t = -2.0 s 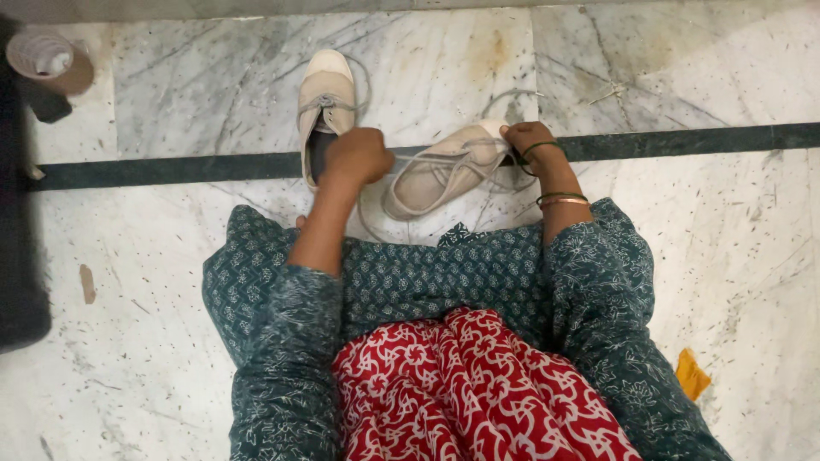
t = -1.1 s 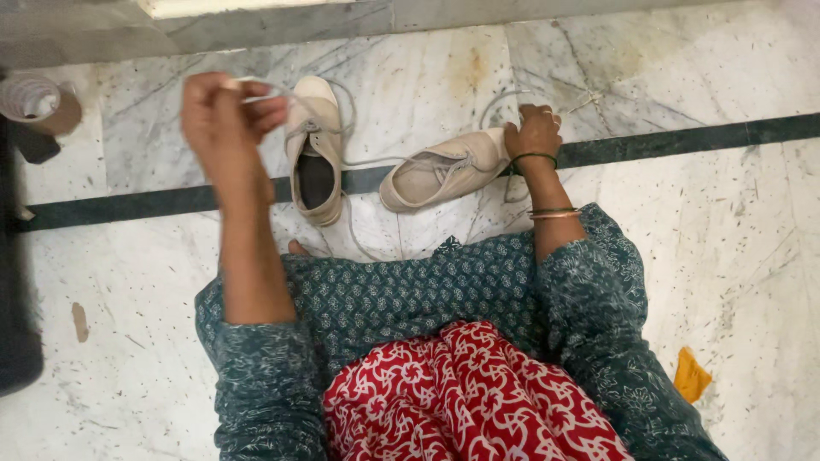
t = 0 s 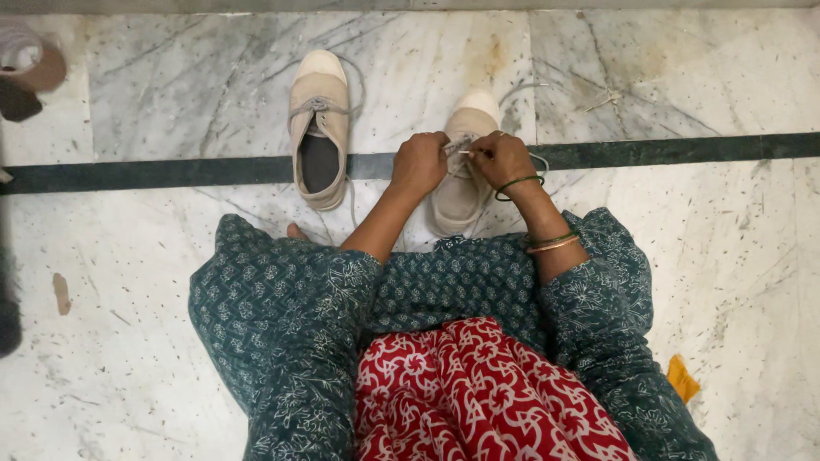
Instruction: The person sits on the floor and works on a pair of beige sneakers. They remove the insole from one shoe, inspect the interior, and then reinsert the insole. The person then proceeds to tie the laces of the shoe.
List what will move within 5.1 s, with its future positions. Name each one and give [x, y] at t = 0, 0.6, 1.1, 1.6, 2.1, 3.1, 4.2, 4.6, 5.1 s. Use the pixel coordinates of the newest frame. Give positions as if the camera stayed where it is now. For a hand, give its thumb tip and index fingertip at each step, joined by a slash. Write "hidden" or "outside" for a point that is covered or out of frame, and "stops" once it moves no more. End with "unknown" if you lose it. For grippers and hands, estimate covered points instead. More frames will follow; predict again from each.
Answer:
beige sneaker with light insole: [463, 164] [459, 163] [458, 161] [456, 160] [457, 159] [451, 161] [439, 157] stops
grey shoelace: [464, 151] [457, 147] [455, 146] [446, 147] [449, 148] [448, 151] [438, 141] stops
left hand: [439, 150]/[446, 144] [436, 156]/[439, 150] [436, 154]/[442, 146] [437, 155]/[441, 152] [434, 152]/[441, 149] [417, 142]/[423, 147] [416, 156]/[423, 145] [419, 154]/[424, 145] [422, 152]/[424, 144]
right hand: [472, 156]/[471, 151] [473, 142]/[474, 142] [469, 147]/[470, 145] [456, 148]/[462, 151] [450, 152]/[454, 153] [465, 147]/[479, 140] [452, 139]/[459, 142] [445, 144]/[450, 146] [438, 145]/[445, 145]

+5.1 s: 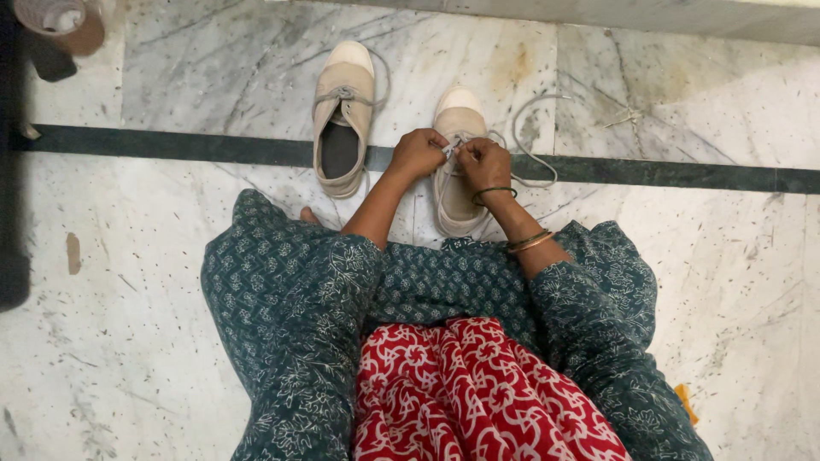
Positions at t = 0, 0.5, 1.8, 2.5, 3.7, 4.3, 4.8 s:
grey shoelace: [456, 146] [461, 146] [457, 144] [466, 146] [479, 145] [504, 144] [509, 148]
left hand: [442, 154]/[444, 147] [445, 150]/[449, 147] [408, 126]/[394, 132] [427, 137]/[441, 117] [461, 154]/[469, 137] [448, 152]/[460, 140] [445, 152]/[456, 139]
right hand: [459, 149]/[465, 150] [481, 146]/[475, 144] [475, 162]/[492, 158] [477, 162]/[499, 156] [498, 144]/[503, 143] [714, 145]/[716, 147] unknown

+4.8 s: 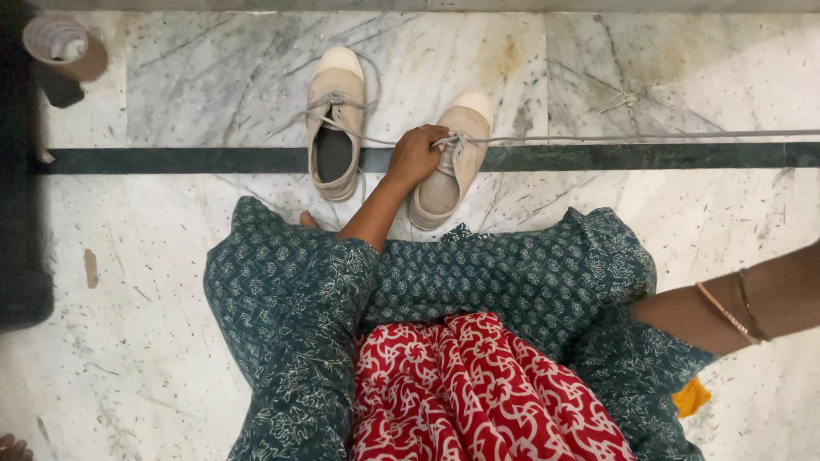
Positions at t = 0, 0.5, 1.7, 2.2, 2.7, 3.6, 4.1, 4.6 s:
beige sneaker with light insole: [452, 159] [452, 159] [451, 164] [453, 164] [440, 163] [437, 166] [445, 160] [446, 160]
grey shoelace: [498, 140] [498, 147] [454, 148] [455, 146] [417, 131] [409, 133] [450, 140] [447, 132]
left hand: [438, 147]/[447, 134] [448, 145]/[449, 137] [446, 139]/[448, 139] [442, 141]/[445, 140] [212, 60]/[210, 51] [375, 95]/[379, 85] [449, 126]/[446, 124] [446, 113]/[456, 105]

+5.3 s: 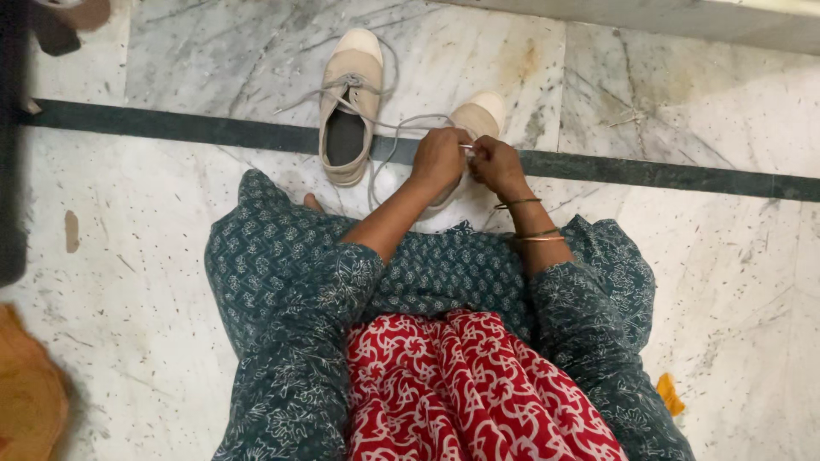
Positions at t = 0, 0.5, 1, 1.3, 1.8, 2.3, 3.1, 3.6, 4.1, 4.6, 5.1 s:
grey shoelace: [464, 146] [466, 150] [469, 151] [472, 151] [473, 142] [499, 135] [458, 151] [464, 148] [468, 146] [463, 158] [471, 154]
left hand: [461, 148]/[466, 144] [456, 152]/[456, 148] [458, 156]/[459, 150] [461, 155]/[461, 140] [456, 138]/[457, 125] [468, 165]/[466, 145] [422, 154]/[417, 127] [433, 153]/[434, 135] [444, 151]/[456, 143] [447, 156]/[456, 152] [457, 158]/[455, 155]
right hand: [472, 156]/[473, 153] [477, 161]/[478, 157] [479, 160]/[480, 156] [484, 155]/[476, 153] [491, 139]/[497, 144] [619, 96]/[617, 98] [499, 162]/[496, 157] [534, 166]/[537, 153] [486, 155]/[483, 142] [481, 163]/[475, 161] [492, 163]/[491, 160]

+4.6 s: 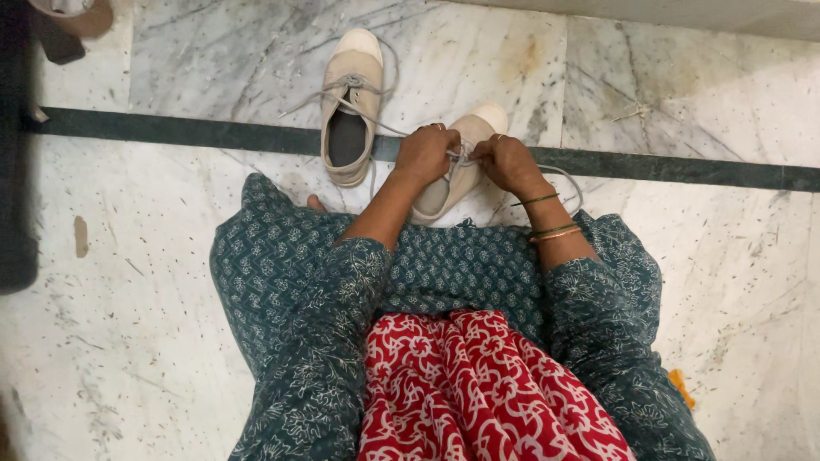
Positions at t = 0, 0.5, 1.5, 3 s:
left hand: [445, 153]/[454, 149] [456, 154]/[453, 151] [466, 151]/[471, 152] [453, 153]/[457, 140]
right hand: [480, 158]/[474, 157] [491, 159]/[490, 156] [483, 156]/[483, 164] [493, 151]/[493, 147]

